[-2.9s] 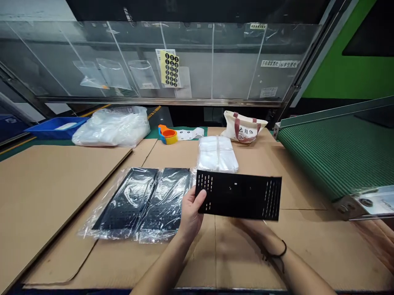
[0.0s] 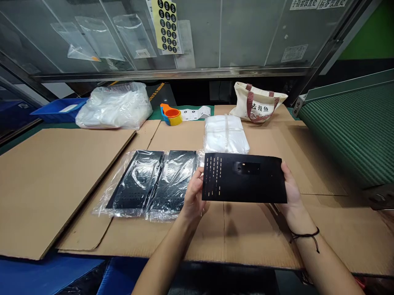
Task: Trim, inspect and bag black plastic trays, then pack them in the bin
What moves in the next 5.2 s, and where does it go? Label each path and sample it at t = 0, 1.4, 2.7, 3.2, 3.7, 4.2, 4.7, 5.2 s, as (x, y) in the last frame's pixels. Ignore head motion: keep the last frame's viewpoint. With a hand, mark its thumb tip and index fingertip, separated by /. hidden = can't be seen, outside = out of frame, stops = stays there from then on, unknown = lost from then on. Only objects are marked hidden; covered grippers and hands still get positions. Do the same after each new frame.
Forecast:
black perforated plastic tray: (244, 178) (243, 173) (251, 170) (251, 170) (242, 169) (232, 174) (277, 142) (274, 146)
left hand: (205, 178)/(211, 172) (206, 170)/(205, 164) (220, 186)/(200, 164) (223, 194)/(207, 165) (213, 184)/(199, 164) unknown
right hand: (280, 161)/(264, 163) (284, 168)/(269, 165) (272, 174)/(294, 153) (272, 168)/(280, 152) (264, 174)/(284, 153) (267, 175)/(257, 171) (285, 159)/(281, 161) (288, 159)/(283, 158)

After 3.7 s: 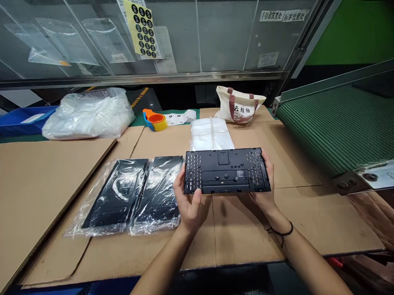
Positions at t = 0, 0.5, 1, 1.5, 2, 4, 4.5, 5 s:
black perforated plastic tray: (227, 170) (218, 177) (258, 142) (256, 146) (249, 150) hidden hidden hidden
right hand: (247, 174)/(264, 152) (250, 174)/(241, 171) (265, 157)/(264, 159) (268, 158)/(265, 157) (256, 164)/(251, 167) unknown

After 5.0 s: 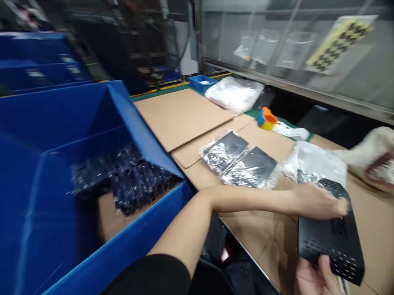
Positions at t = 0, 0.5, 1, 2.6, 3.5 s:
black perforated plastic tray: hidden (302, 223) (294, 213) hidden (230, 146)
clear plastic bag: hidden (284, 177) (293, 181) hidden (231, 146)

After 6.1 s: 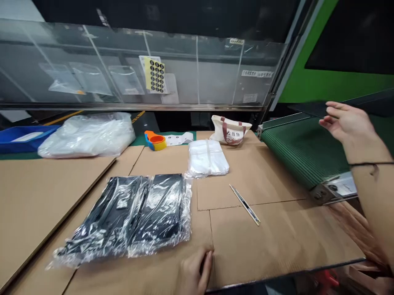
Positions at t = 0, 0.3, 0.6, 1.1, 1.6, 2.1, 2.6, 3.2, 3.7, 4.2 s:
black perforated plastic tray: (311, 108) (234, 204) (208, 254) (193, 250) (197, 254) (199, 249) stops
silver utility knife: (245, 204) (245, 204) (245, 204) (237, 197) (219, 210) (219, 204) (221, 210) (223, 205) stops
left hand: (212, 252)/(214, 256) (201, 228)/(213, 221) (203, 224)/(210, 222) (200, 234)/(209, 221) (201, 236)/(211, 223) (201, 229)/(212, 223) stops
right hand: (324, 113)/(320, 106) (259, 212)/(249, 201) (246, 221)/(239, 210) (240, 205)/(238, 206) (227, 213)/(214, 202) (229, 208)/(216, 199) (232, 213)/(218, 205) (232, 210)/(219, 202) stops

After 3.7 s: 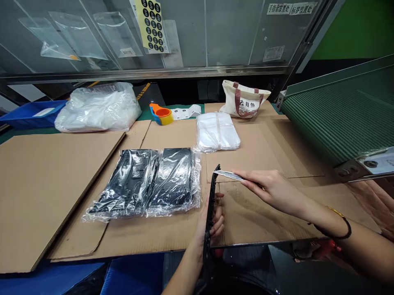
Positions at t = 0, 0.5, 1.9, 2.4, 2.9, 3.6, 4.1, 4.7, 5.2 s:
black perforated plastic tray: (211, 215) (211, 214) (223, 223) (216, 161) (243, 167) (242, 170) (242, 168) (238, 166) (235, 165)
silver utility knife: (235, 176) (234, 178) (253, 170) (257, 180) (262, 190) stops
left hand: (210, 197)/(222, 195) (210, 197)/(222, 195) (213, 195)/(217, 194) (215, 171)/(205, 157) (204, 168)/(213, 165) (203, 170)/(214, 164) (205, 167)/(215, 164) (201, 166)/(206, 165) (211, 171)/(203, 161)
right hand: (244, 181)/(230, 173) (244, 182)/(230, 175) (254, 176)/(249, 166) (265, 154)/(242, 160) (267, 157)/(262, 156) (270, 156)/(260, 158) (270, 155)/(260, 157) (267, 154)/(255, 158) (255, 167)/(256, 162)

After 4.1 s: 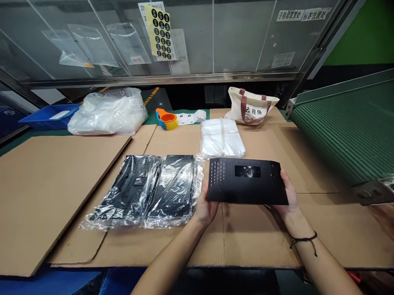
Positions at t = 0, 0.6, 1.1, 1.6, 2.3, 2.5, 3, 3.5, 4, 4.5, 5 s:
black perforated plastic tray: (246, 181) (242, 179) (238, 178) (246, 180) (249, 179) (249, 179) (249, 181) (245, 180) (242, 179) (236, 180) (243, 165)
left hand: (206, 178)/(218, 175) (202, 177)/(208, 175) (212, 183)/(205, 171) unknown
right hand: (277, 169)/(266, 170) (274, 168)/(261, 170) (261, 182)/(262, 175) (266, 183)/(281, 167) (265, 183)/(290, 164) (266, 183)/(289, 164) (265, 180)/(292, 164) (262, 182)/(291, 167) (260, 183)/(291, 169) (258, 181)/(262, 173) (273, 170)/(265, 170)

